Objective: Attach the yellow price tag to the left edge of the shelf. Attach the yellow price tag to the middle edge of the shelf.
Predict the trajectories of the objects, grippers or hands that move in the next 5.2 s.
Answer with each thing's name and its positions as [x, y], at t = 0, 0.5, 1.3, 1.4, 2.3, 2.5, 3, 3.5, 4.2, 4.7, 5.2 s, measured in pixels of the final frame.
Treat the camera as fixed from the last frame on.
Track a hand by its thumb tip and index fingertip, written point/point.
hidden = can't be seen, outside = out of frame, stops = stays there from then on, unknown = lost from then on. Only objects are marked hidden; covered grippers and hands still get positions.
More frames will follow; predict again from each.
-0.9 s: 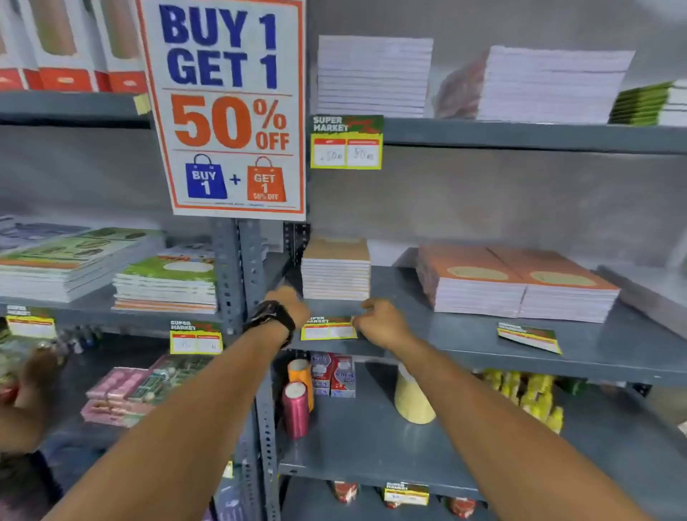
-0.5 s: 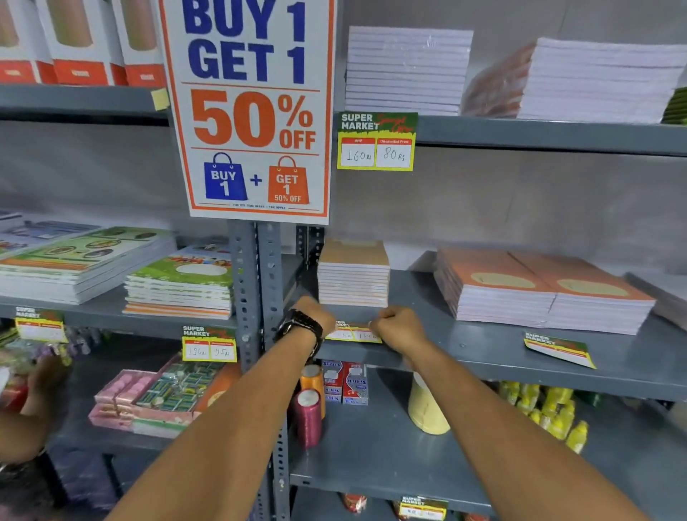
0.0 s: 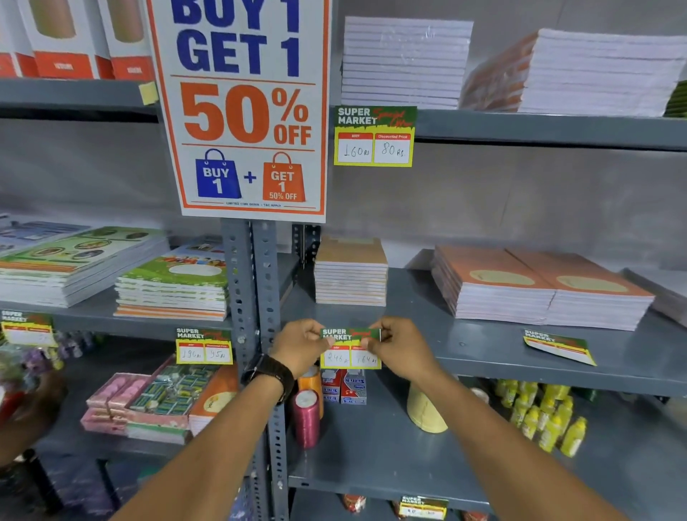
yellow and green price tag: [351, 349] [348, 367] stops
yellow and green price tag: [559, 347] [559, 347] [559, 347] [559, 347] [559, 347] [553, 344] [563, 349] [593, 376] [580, 390] [579, 388] [575, 387]
left hand: [333, 340]/[328, 338] [331, 353]/[327, 355] [359, 406]/[364, 364] [367, 413]/[364, 362] [429, 390]/[424, 346] [495, 349]/[486, 331] [558, 336]/[537, 327] [578, 366]/[575, 365] [563, 381]/[561, 377] [563, 379]/[552, 364] [571, 436]/[589, 390]
right hand: [363, 343]/[367, 342] [362, 360]/[370, 360] [370, 357]/[387, 352] [373, 358]/[387, 351] [460, 341]/[460, 338] [563, 335]/[564, 335] [584, 353]/[586, 338] [607, 371]/[603, 362] [611, 385]/[613, 383] [608, 381]/[614, 380] [612, 383]/[617, 376]

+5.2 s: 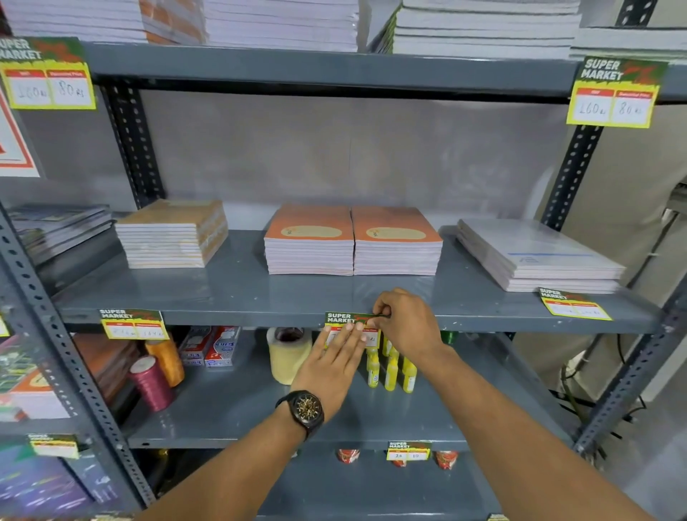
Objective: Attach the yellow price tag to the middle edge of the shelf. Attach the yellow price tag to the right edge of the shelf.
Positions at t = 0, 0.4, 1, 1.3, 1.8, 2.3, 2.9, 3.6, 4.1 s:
yellow and green price tag: [573, 304] [573, 304] [573, 304] [573, 304] [575, 304] [587, 302] [587, 333] [592, 333] [598, 332]
left hand: [345, 372]/[357, 330] [347, 375]/[355, 331] [431, 317]/[434, 308] [524, 299]/[527, 301] [559, 292]/[555, 286] [567, 291]/[567, 281] [567, 325]/[567, 324] [566, 321]/[563, 320] [574, 366]/[577, 338]
right hand: [372, 322]/[375, 315] [374, 322]/[378, 315] [480, 309]/[476, 310] [602, 306]/[592, 305] [594, 300]/[591, 298] [595, 299]/[596, 288] [598, 329]/[598, 324] [597, 328]/[603, 325] [598, 327]/[616, 322]

